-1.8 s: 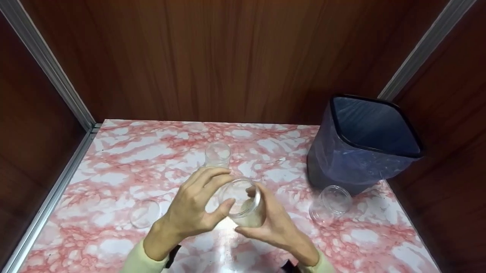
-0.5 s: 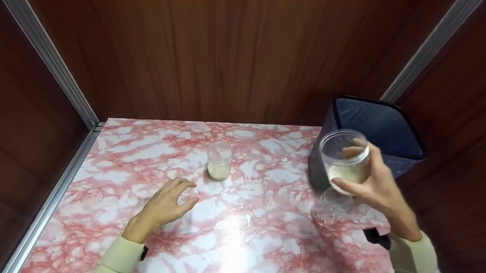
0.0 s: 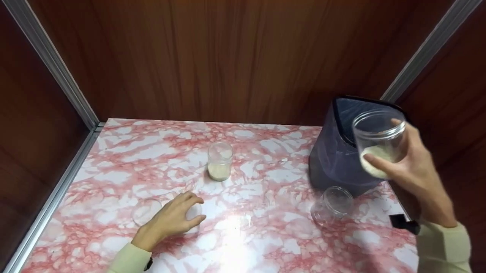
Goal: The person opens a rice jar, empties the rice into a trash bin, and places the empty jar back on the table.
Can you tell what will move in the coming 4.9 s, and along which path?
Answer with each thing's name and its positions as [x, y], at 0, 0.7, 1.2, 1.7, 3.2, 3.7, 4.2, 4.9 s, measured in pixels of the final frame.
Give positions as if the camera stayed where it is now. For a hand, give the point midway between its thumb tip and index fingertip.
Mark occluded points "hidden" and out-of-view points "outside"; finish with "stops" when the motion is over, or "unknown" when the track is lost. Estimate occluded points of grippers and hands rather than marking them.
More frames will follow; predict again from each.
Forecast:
clear plastic rice jar: [380, 143] [406, 128] [412, 125] stops
left hand: [209, 207] [208, 218] [208, 218] [206, 213] [200, 212] stops
right hand: [382, 137] [407, 120] [411, 120] [412, 118] [418, 123] stops

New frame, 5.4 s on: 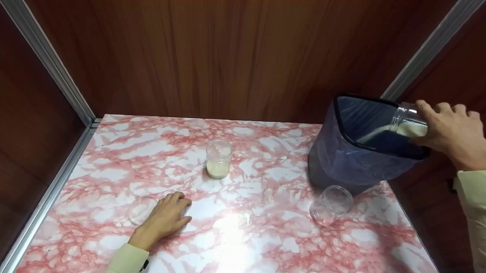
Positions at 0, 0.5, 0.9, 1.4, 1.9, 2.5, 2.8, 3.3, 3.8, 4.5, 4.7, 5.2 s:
clear plastic rice jar: [413, 122] [415, 121] [413, 119] [412, 121] [411, 122] [409, 124] [409, 124] [409, 122] [406, 121] [399, 121] [393, 121] [383, 124]
right hand: [416, 119] [419, 118] [417, 117] [416, 120] [413, 120] [411, 122] [412, 122] [413, 119] [410, 118] [405, 117] [399, 114] [388, 116]

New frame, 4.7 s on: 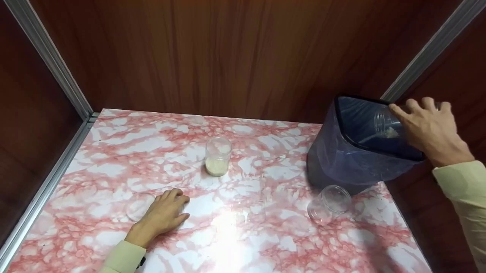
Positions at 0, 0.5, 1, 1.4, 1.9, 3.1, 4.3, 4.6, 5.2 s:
clear plastic rice jar: [393, 123] [383, 125] [376, 128] [383, 116] [377, 128] [393, 122] [394, 160] [380, 167] [328, 188]
left hand: [193, 205] [193, 205] [194, 205] [193, 205] [193, 205] [194, 205] [195, 202] [197, 199] [205, 187]
right hand: [399, 115] [388, 117] [383, 121] [387, 114] [375, 125] [400, 120] [401, 155] [381, 165] [329, 187]

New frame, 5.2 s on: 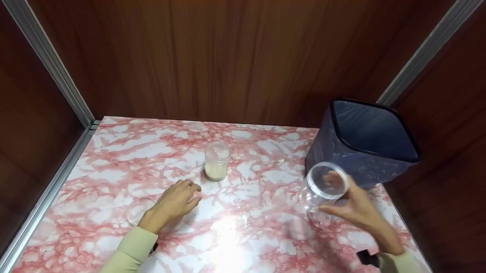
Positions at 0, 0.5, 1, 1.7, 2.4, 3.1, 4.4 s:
clear plastic rice jar: [324, 189] [288, 203] [284, 202] [284, 196] stops
clear plastic rice jar: [216, 162] [216, 162] [216, 162] [219, 163] [221, 164] [233, 178] [255, 242]
clear round jar lid: [217, 151] [217, 151] [217, 151] [219, 152] [220, 152] [232, 164] [256, 227]
left hand: [204, 192] [211, 174] [225, 154] [234, 152] [231, 154] [247, 164] [280, 225]
right hand: [326, 190] [295, 202] [290, 201] [297, 194] [294, 187] [279, 175] [256, 243]

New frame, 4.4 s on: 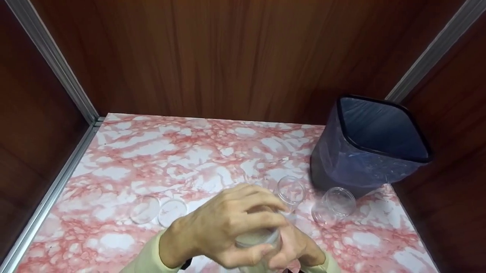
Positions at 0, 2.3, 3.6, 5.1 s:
clear plastic rice jar: [257, 246] [265, 257] [338, 189] [420, 125]
clear round jar lid: [257, 232] [265, 244] [209, 201] [212, 221]
left hand: [282, 230] [289, 251] [231, 200] [227, 223]
right hand: [258, 246] [270, 259] [340, 182] [419, 119]

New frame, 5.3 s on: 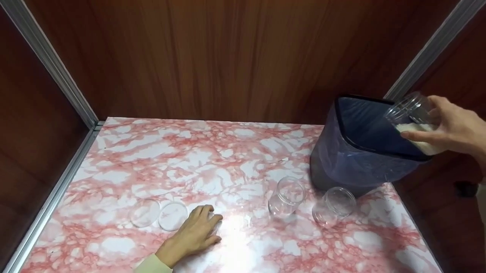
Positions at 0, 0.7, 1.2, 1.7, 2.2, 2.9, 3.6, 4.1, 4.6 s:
clear plastic rice jar: [418, 124] [416, 121] [416, 119] [423, 121] [424, 121] stops
right hand: [415, 116] [414, 121] [416, 114] [425, 117] [426, 117] [432, 116] stops

